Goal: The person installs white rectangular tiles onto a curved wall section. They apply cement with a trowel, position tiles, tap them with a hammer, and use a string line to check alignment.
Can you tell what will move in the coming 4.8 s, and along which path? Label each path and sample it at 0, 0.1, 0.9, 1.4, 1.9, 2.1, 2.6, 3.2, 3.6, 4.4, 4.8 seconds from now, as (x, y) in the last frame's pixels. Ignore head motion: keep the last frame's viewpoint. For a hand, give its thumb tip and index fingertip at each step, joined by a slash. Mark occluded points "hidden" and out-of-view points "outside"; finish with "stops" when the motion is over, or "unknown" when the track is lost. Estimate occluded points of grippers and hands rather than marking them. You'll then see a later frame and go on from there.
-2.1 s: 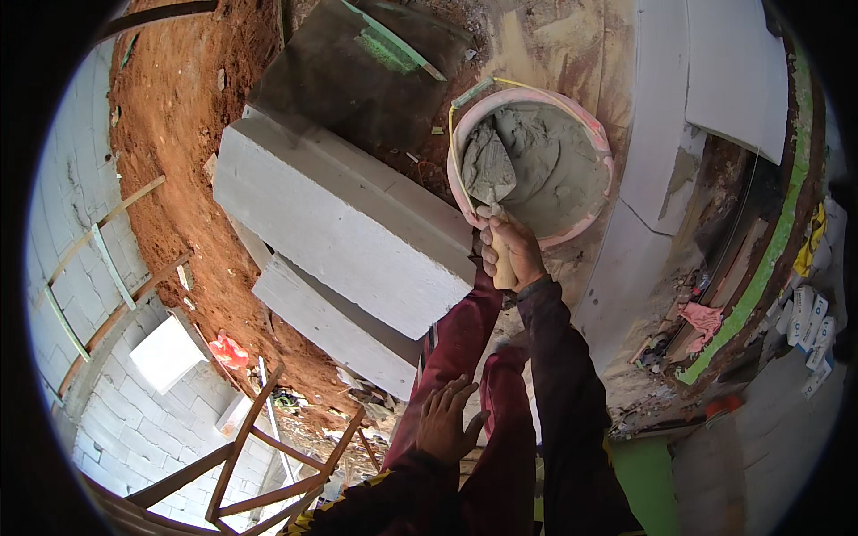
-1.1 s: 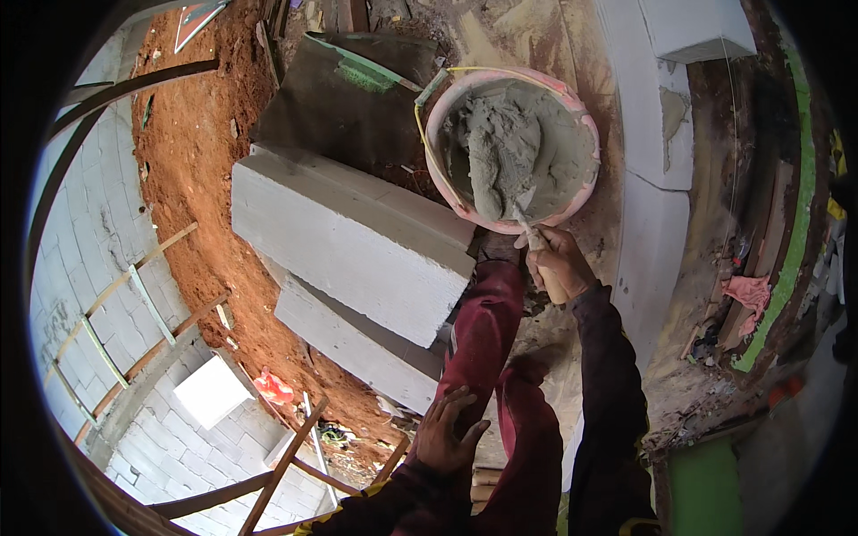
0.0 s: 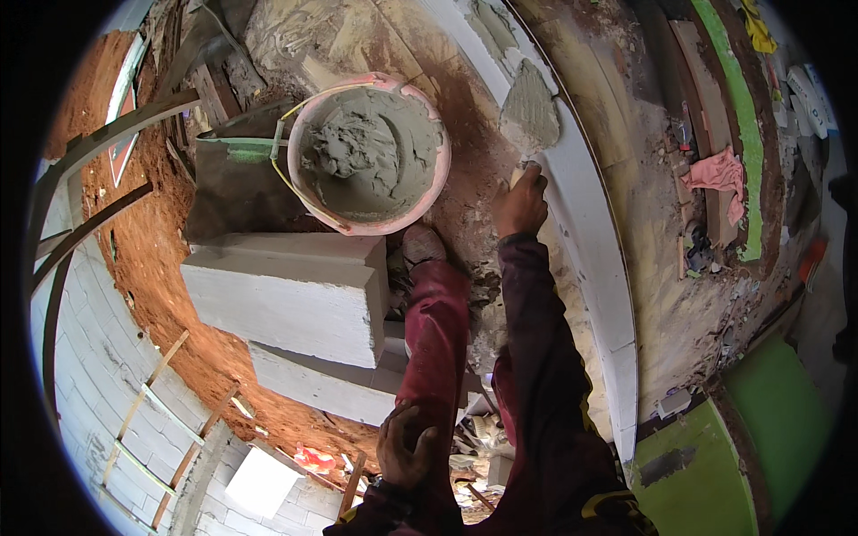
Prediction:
trowel with wooden handle: (526, 141) (537, 156) (429, 205) (359, 211) (543, 182) (557, 168) (561, 237) (544, 266) (496, 309) (371, 216) (528, 294)
left hand: (434, 432)/(414, 412) (437, 435)/(417, 414) (452, 432)/(436, 411) (440, 424)/(419, 403) (435, 428)/(418, 407) (436, 428)/(420, 408) (446, 434)/(434, 416) (446, 430)/(436, 412) (446, 426)/(435, 405) (421, 422)/(406, 402) (433, 432)/(421, 415)
right hand: (507, 186)/(529, 169) (515, 201)/(536, 188) (442, 262)/(456, 241) (354, 225)/(359, 233) (525, 230)/(532, 199) (534, 216)/(556, 190) (537, 264)/(562, 255) (519, 296)/(511, 297) (479, 338)/(482, 335) (367, 240)/(373, 242) (528, 335)/(521, 313)

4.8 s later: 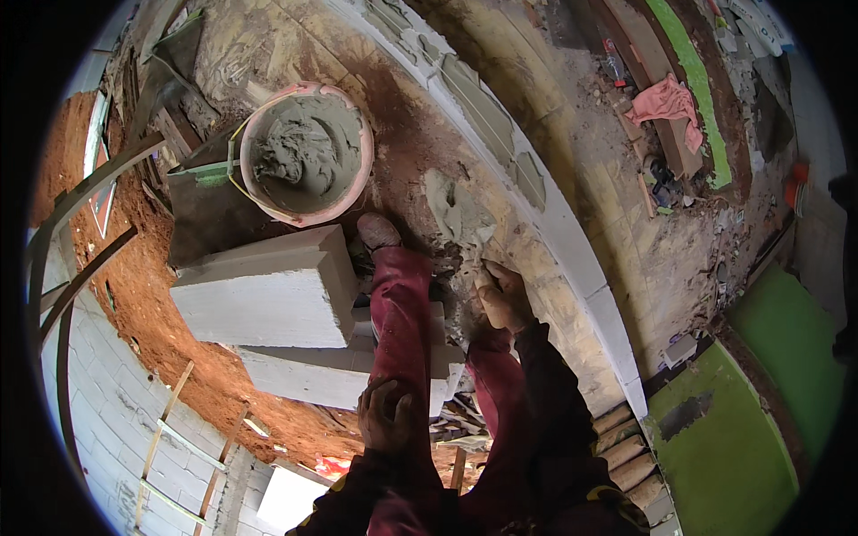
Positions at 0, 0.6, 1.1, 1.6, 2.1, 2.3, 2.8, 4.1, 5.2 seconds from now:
trowel with wooden handle: (472, 248) (533, 246) (499, 226) (429, 252) (309, 208) (300, 204) (538, 96) (368, 151) (316, 168)
left hand: (407, 400)/(392, 385) (431, 411)/(422, 396) (438, 407)/(430, 391) (430, 392)/(418, 376) (409, 374)/(393, 353) (406, 368)/(390, 346) (380, 325)/(363, 306) (400, 346)/(381, 333) (396, 354)/(383, 346)
right hand: (478, 288)/(470, 268) (521, 272)/(538, 262) (475, 258)/(491, 252) (423, 298)/(435, 275) (311, 231)/(318, 228) (303, 220)/(311, 225) (544, 164)/(530, 147) (386, 198)/(393, 172) (340, 190)/(346, 170)

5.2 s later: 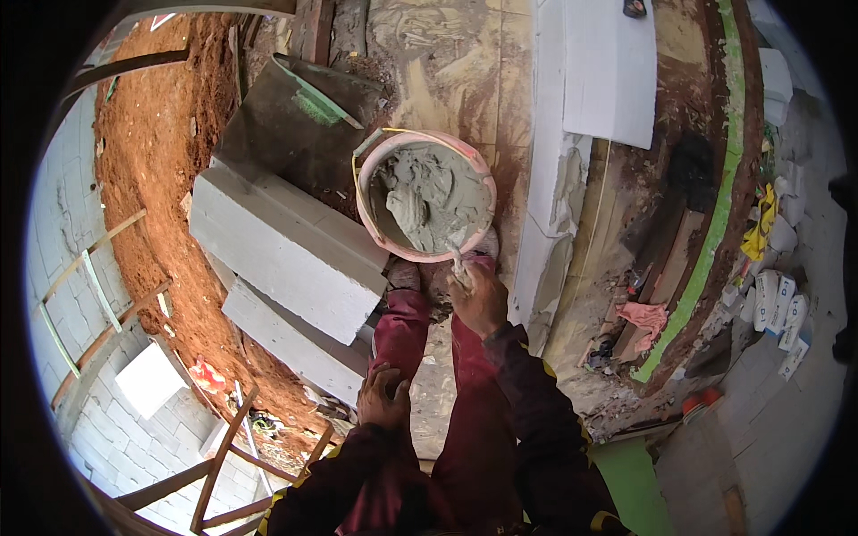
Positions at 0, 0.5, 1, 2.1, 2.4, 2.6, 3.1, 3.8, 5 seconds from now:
trowel with wooden handle: (445, 245) (634, 248) (653, 167) (485, 246) (436, 246) (466, 263) stops
white rectangular block: (283, 257) (283, 257) (283, 257) (283, 257) (279, 253) (282, 250) (285, 325) (313, 426) (600, 441)
left hand: (406, 388)/(395, 374) (413, 374)/(401, 363) (414, 382)/(404, 373) (350, 365)/(357, 364) (327, 327)/(343, 321) (304, 301)/(330, 300) (308, 386)/(335, 370) (350, 382)/(378, 371) (485, 362)/(487, 346)
right hand: (455, 283)/(465, 269) (655, 285)/(662, 270) (677, 166)/(680, 170) (486, 272)/(488, 264) (414, 273)/(428, 254) (349, 279)/(361, 239) (358, 389)/(392, 337) (396, 533)/(414, 523) (579, 456)/(614, 431)

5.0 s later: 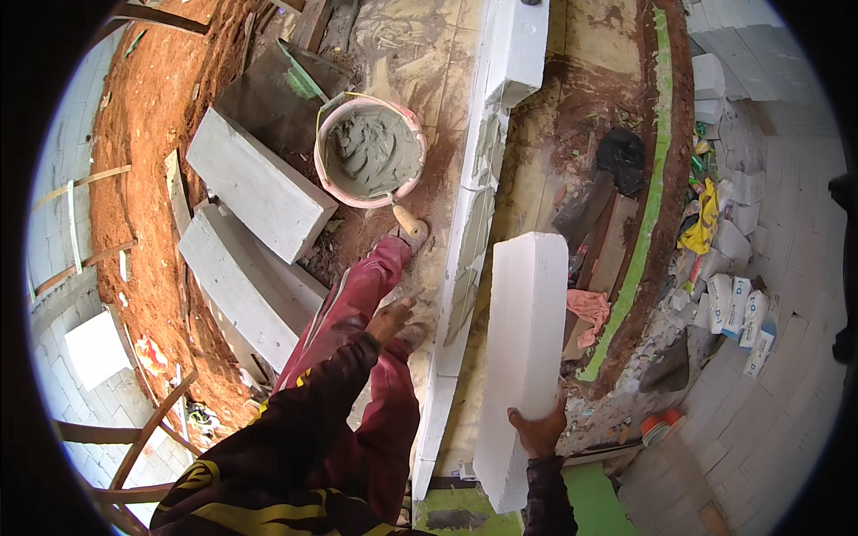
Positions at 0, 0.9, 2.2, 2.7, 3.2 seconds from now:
white rectangular block: (526, 362) (499, 197) (501, 195) (499, 193) (499, 166)
left hand: (407, 302)/(413, 298) (480, 201)/(470, 204) (493, 173)/(471, 170) (512, 178)/(480, 164) (513, 181)/(481, 166)
right hand: (512, 412)/(550, 384) (482, 260)/(529, 238) (467, 259)/(520, 239) (495, 223)/(541, 202) outside

